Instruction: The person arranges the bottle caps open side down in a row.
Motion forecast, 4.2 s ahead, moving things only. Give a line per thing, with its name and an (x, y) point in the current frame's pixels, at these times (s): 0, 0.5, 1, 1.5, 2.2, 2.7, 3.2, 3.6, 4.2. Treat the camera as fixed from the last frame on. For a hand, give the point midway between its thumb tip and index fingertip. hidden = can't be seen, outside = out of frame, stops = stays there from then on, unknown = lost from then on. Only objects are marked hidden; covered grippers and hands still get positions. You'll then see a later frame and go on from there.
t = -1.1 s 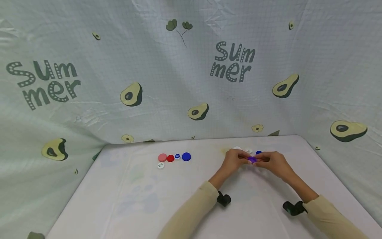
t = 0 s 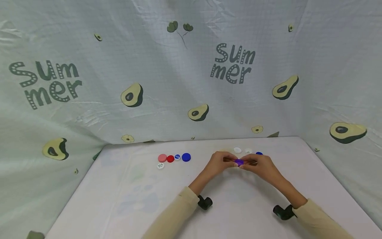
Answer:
purple bottle cap: (239, 162) (232, 156) (224, 152) (213, 154) (208, 155) (204, 157) (198, 159) (193, 160) (183, 158)
left hand: (235, 162) (227, 156) (219, 153) (210, 154) (204, 156) (200, 158) (195, 161) (189, 160) (180, 158)
right hand: (238, 163) (230, 158) (223, 154) (214, 155) (207, 157) (203, 158) (198, 161) (192, 161) (182, 159)

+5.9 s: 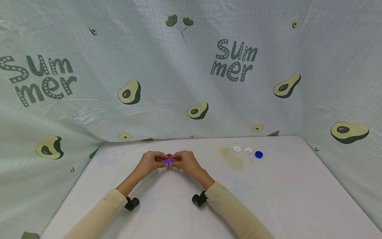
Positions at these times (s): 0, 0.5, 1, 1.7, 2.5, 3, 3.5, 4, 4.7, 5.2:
left hand: (165, 162) (165, 164) (164, 166) (166, 166) (204, 157) (235, 161) (249, 157) (251, 159) stops
right hand: (168, 162) (168, 164) (167, 166) (169, 166) (224, 158) (253, 159) (262, 156) (259, 155) (255, 160) (255, 161)

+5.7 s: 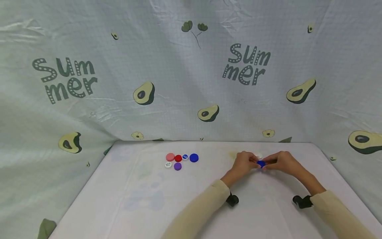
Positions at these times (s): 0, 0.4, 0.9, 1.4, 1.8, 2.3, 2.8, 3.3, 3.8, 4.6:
small blue bottle cap: (261, 163) (254, 163) (241, 164) (236, 165) (231, 164) (225, 164) (222, 161) (220, 160) (219, 157) (208, 154)
left hand: (257, 164) (250, 164) (238, 165) (232, 165) (228, 165) (222, 165) (218, 162) (217, 160) (214, 156) (205, 155)
right hand: (261, 165) (253, 165) (240, 166) (235, 166) (231, 166) (224, 166) (223, 165) (221, 162) (217, 158) (207, 154)

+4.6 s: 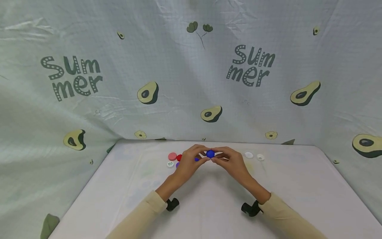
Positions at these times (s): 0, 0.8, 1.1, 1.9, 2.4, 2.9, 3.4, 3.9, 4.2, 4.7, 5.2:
small blue bottle cap: (210, 154) (201, 152) (199, 153) (191, 157) (191, 158) (188, 159) (188, 158) (188, 160) (188, 161) (187, 162) (188, 165)
left hand: (207, 155) (198, 152) (196, 153) (188, 157) (187, 159) (185, 159) (184, 159) (185, 160) (184, 161) (184, 162) (185, 164)
right hand: (209, 155) (200, 153) (198, 154) (189, 157) (189, 158) (187, 159) (187, 159) (188, 160) (187, 161) (188, 163) (187, 164)

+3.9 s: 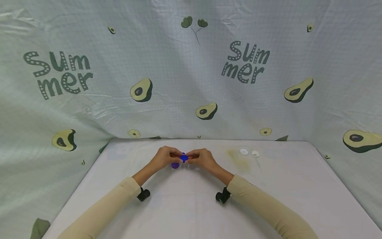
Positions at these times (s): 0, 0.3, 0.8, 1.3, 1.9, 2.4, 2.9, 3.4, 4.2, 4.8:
left hand: (180, 159) (180, 159) (180, 160) (180, 163) (177, 158) (193, 160) (218, 156) (234, 152) (239, 152) (237, 151)
right hand: (183, 159) (183, 159) (183, 161) (183, 163) (199, 163) (250, 158) (253, 148) (247, 150) (245, 152) (242, 151)

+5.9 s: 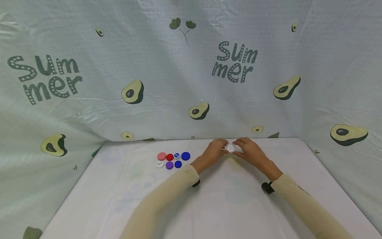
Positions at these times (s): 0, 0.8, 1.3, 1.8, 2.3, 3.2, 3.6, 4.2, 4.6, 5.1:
plain white bottle cap: (230, 148) (232, 150) (229, 149) (220, 153) (217, 155) (214, 153) (212, 154) (203, 157) (198, 158) (193, 159)
left hand: (226, 149) (228, 150) (224, 150) (216, 153) (212, 156) (210, 153) (208, 154) (200, 158) (195, 159) (189, 160)
right hand: (230, 149) (231, 150) (227, 151) (221, 154) (218, 156) (215, 153) (213, 156) (203, 159) (198, 159) (192, 160)

